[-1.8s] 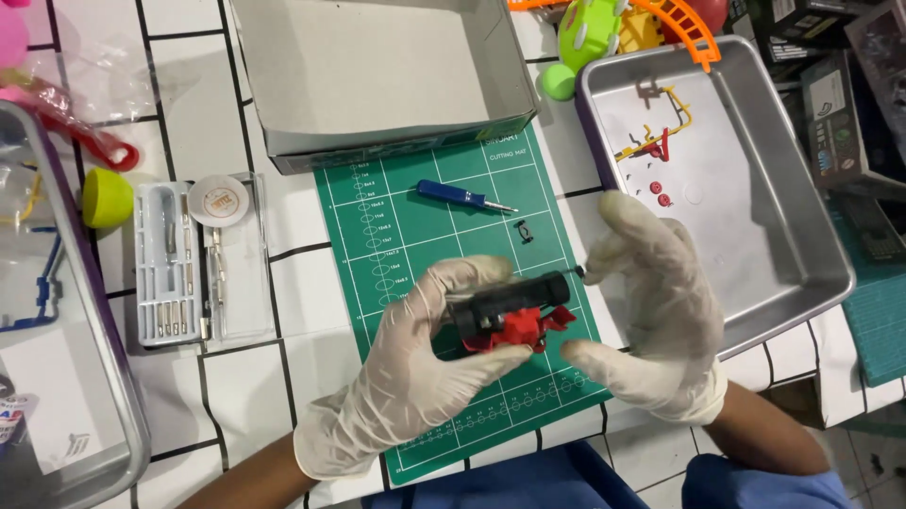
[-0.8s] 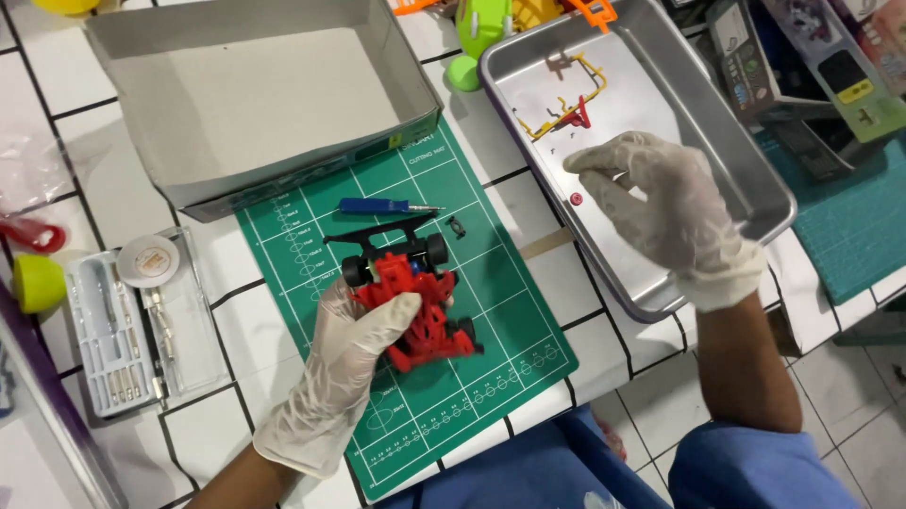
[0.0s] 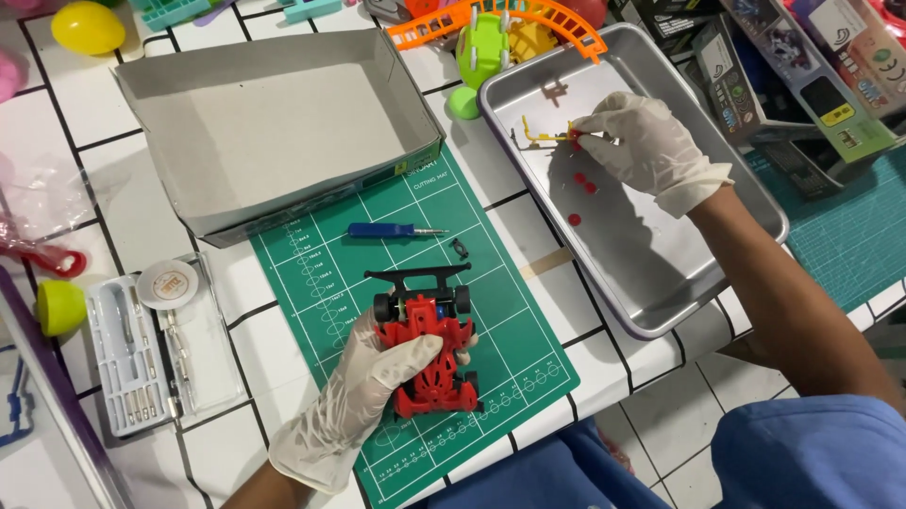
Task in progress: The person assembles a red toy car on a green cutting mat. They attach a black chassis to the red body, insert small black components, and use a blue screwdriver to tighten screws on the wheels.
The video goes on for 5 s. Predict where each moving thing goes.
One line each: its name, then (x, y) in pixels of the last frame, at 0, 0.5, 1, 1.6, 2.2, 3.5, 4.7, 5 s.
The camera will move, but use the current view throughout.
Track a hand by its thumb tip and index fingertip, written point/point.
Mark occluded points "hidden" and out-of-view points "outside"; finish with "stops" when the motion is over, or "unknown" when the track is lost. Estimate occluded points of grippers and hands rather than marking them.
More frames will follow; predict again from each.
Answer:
red and black toy car: (428, 346) (425, 337) (429, 342) (426, 346) (429, 349) (451, 359) (452, 357) (438, 346)
red rear wing piece: (573, 136) (606, 131) (479, 323) hidden hidden (476, 340) (484, 346) (466, 333)
left hand: (436, 340)/(445, 301) (447, 335)/(445, 299) (458, 348)/(456, 309) (455, 366)/(448, 295) (466, 374)/(439, 318) (537, 296)/(520, 280) (430, 314)/(454, 298) (401, 307)/(442, 319)
right hand: (586, 140)/(577, 128) (611, 132)/(603, 134) (500, 309)/(504, 297) (456, 306)/(429, 300) (461, 348)/(438, 349) (472, 365)/(493, 329) (487, 365)/(512, 288) (473, 361)/(490, 291)

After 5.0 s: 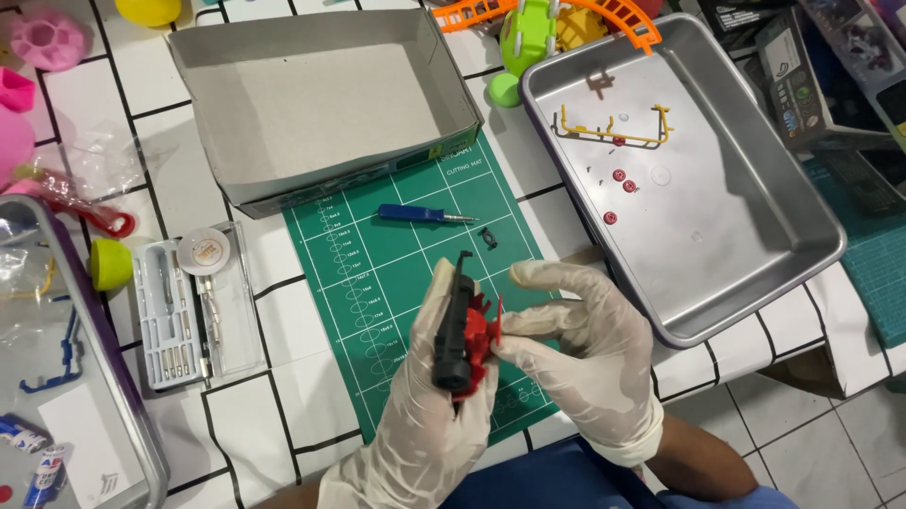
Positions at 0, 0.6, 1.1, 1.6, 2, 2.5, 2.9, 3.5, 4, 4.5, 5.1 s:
red and black toy car: (464, 334) (465, 286) (461, 307) (463, 313) (457, 319) (443, 309) (465, 328) (499, 394) (456, 327) (429, 311) (457, 317)
red rear wing piece: (497, 322) (490, 286) (480, 261) (480, 267) (473, 284) (444, 259) (473, 296) (508, 382) (458, 314) (461, 330) (487, 346)
yellow plastic sprue: (613, 133) (613, 133) (613, 133) (613, 133) (613, 133) (613, 133) (613, 133) (643, 130) (637, 136) stops
small black clip: (488, 238) (488, 238) (488, 238) (488, 238) (488, 238) (488, 238) (488, 238) (488, 238) (470, 230) (505, 280) hidden
left hand: (431, 292)/(470, 307) (465, 283)/(452, 221) (470, 305)/(469, 255) (482, 307)/(482, 269) (484, 325)/(482, 276) (465, 294)/(473, 266) (498, 336)/(491, 298) (513, 430)/(541, 399) (503, 359)/(500, 315) (448, 325)/(405, 274) (471, 314)/(449, 279)
right hand: (501, 351)/(524, 283) (499, 314)/(535, 240) (579, 281)/(567, 232) (474, 323)/(485, 276) (470, 337)/(482, 295) (626, 228)/(627, 185) (666, 147)/(660, 116) (671, 156)/(679, 128) (495, 245)/(469, 224) (511, 314)/(498, 292) (473, 325)/(477, 319)

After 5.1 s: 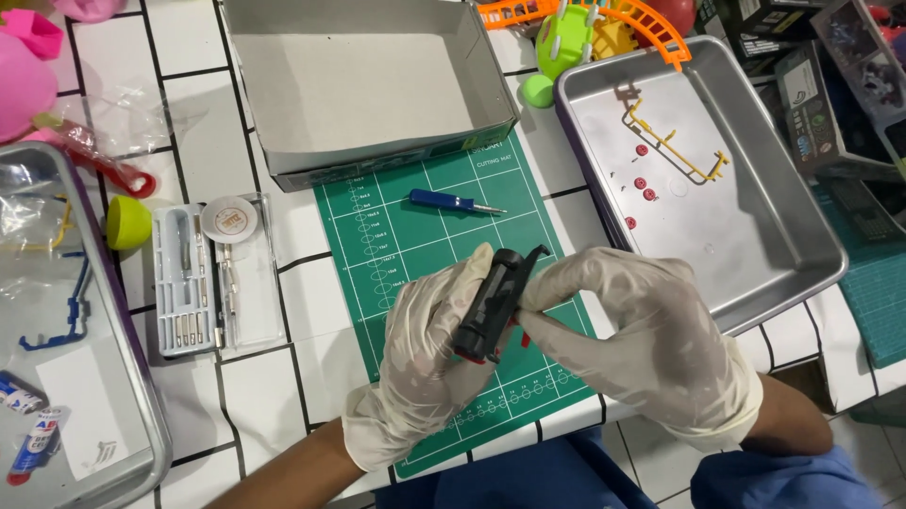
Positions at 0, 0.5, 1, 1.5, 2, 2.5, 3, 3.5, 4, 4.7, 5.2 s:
red and black toy car: (495, 307) (507, 315) (504, 316) (506, 324) (519, 330) (527, 341) (524, 337) (523, 338) (521, 328) (518, 318) (522, 338)
red rear wing piece: (525, 338) hidden hidden hidden (558, 328) (556, 339) (555, 349) (553, 360) (550, 361) (551, 355) (551, 352)
left hand: (509, 305)/(492, 268) (509, 312)/(488, 263) (498, 321)/(484, 268) (486, 310)/(492, 265) (530, 327)/(504, 271) (522, 314)/(515, 276) (504, 310)/(508, 274) (516, 319)/(509, 277) (552, 342)/(528, 266) (524, 310)/(505, 258) (531, 330)/(508, 284)
right hand: (525, 313)/(534, 306) (547, 326)/(569, 316) (537, 327)/(563, 310) (537, 327)/(572, 308) (544, 340)/(586, 319) (553, 341)/(580, 350) (541, 335)/(551, 329) (561, 359)/(581, 340) (573, 334)/(607, 340) (544, 331)/(580, 348) (557, 355)/(602, 354)

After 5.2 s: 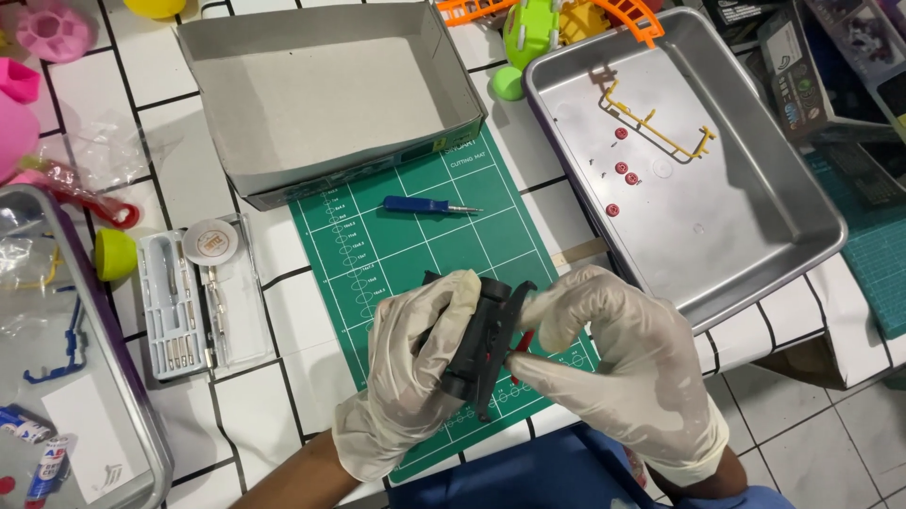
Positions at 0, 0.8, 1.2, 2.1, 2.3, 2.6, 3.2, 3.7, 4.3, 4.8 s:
red and black toy car: (484, 344) (480, 345) (483, 345) (474, 330) (474, 339) (480, 348) (489, 343) (482, 348) (485, 356) (469, 358)
red rear wing piece: (521, 353) hidden hidden hidden hidden hidden hidden hidden hidden (505, 372)
left hand: (502, 332)/(472, 288) (467, 305)/(459, 342) (471, 289)/(452, 335) (459, 294)/(441, 313) (462, 291)/(448, 340) (457, 314)/(469, 333) (480, 324)/(484, 289) (488, 329)/(466, 298) (467, 317)/(455, 351) (449, 307)/(473, 317)
right hand: (513, 360)/(556, 357) (502, 364)/(535, 351) (616, 381)/(542, 315) (510, 352)/(495, 343) (513, 344)/(480, 348) (532, 374)/(534, 372) (535, 396)/(513, 372) (550, 391)/(516, 364) (554, 399)/(511, 367) (495, 379)/(549, 351)

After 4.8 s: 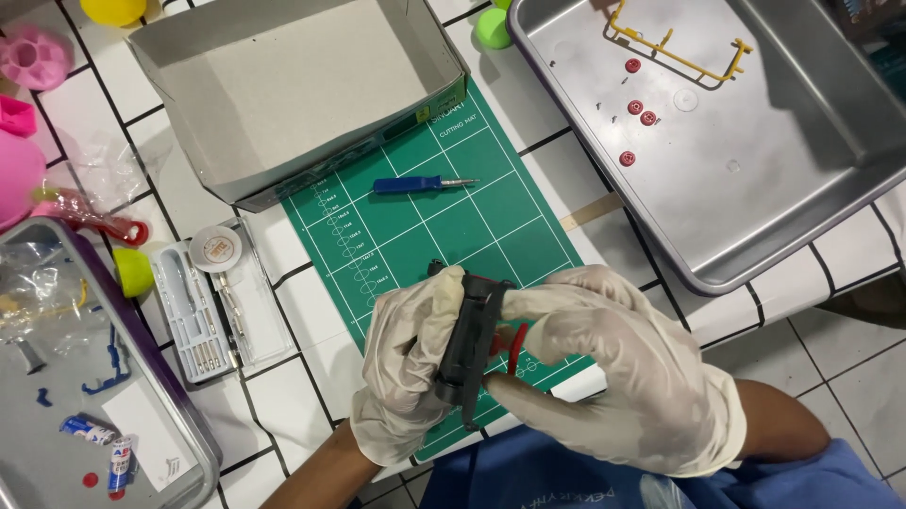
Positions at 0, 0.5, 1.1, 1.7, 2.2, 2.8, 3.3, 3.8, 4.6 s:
red and black toy car: (470, 344) (388, 271) (437, 272) (444, 295) (438, 292) (432, 264) (424, 260) stops
red rear wing piece: (517, 349) (370, 269) (411, 220) (404, 240) (397, 242) (397, 241) (402, 246) (403, 249) (399, 237)
small red roller: (648, 117) (648, 117) (643, 120) (648, 294) (535, 324) (535, 299) (529, 297) (527, 292) (529, 288)
left hand: (450, 288)/(480, 294) (421, 275)/(378, 240) (453, 255)/(404, 225) (427, 296)/(377, 294) (468, 370)/(447, 366) (525, 421)/(509, 279) (532, 392)/(507, 261) (530, 392)/(512, 269) (525, 394)/(516, 267)
right hand: (494, 367)/(539, 341) (625, 249)/(639, 196) (650, 131)/(633, 100) (656, 298)/(660, 272) (536, 333)/(533, 299) (544, 308)/(543, 272) (534, 305)/(535, 284) (529, 303)/(532, 280) (687, 146)/(690, 118)

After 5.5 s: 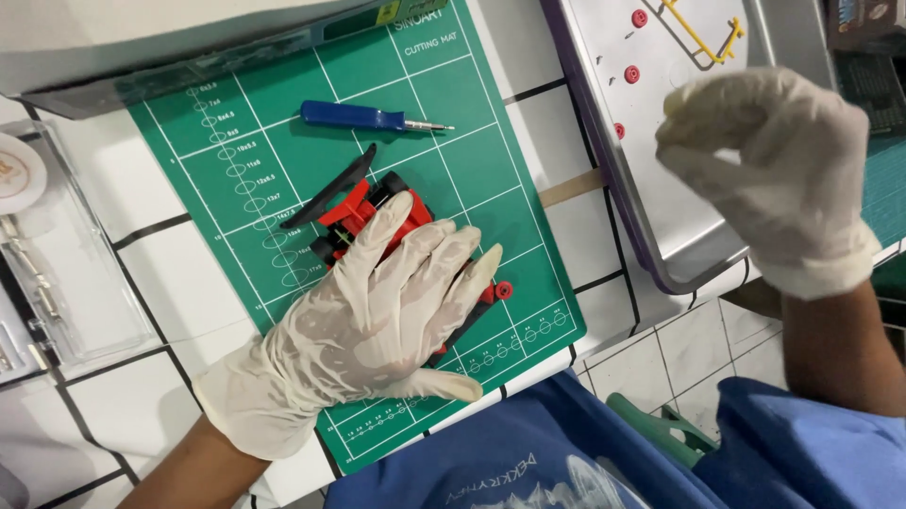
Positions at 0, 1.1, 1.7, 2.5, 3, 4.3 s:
red and black toy car: (379, 233) (383, 226) (381, 223) (379, 223) (404, 255) (375, 255)
red rear wing piece: (344, 204) (372, 199) (369, 198) (357, 200) (345, 198) (365, 237)
small red roller: (503, 290) (484, 298) (479, 299) (487, 289) (500, 303) hidden
left hand: (485, 417)/(494, 252) (472, 399)/(471, 240) (470, 397)/(472, 242) (469, 401)/(478, 242) (480, 399)/(482, 238) (455, 262)/(452, 242)
right hand: (647, 153)/(665, 126) (501, 306)/(495, 284) (488, 302)/(484, 287) (502, 289)/(500, 277) (508, 299)/(539, 304) (600, 294)/(558, 267)

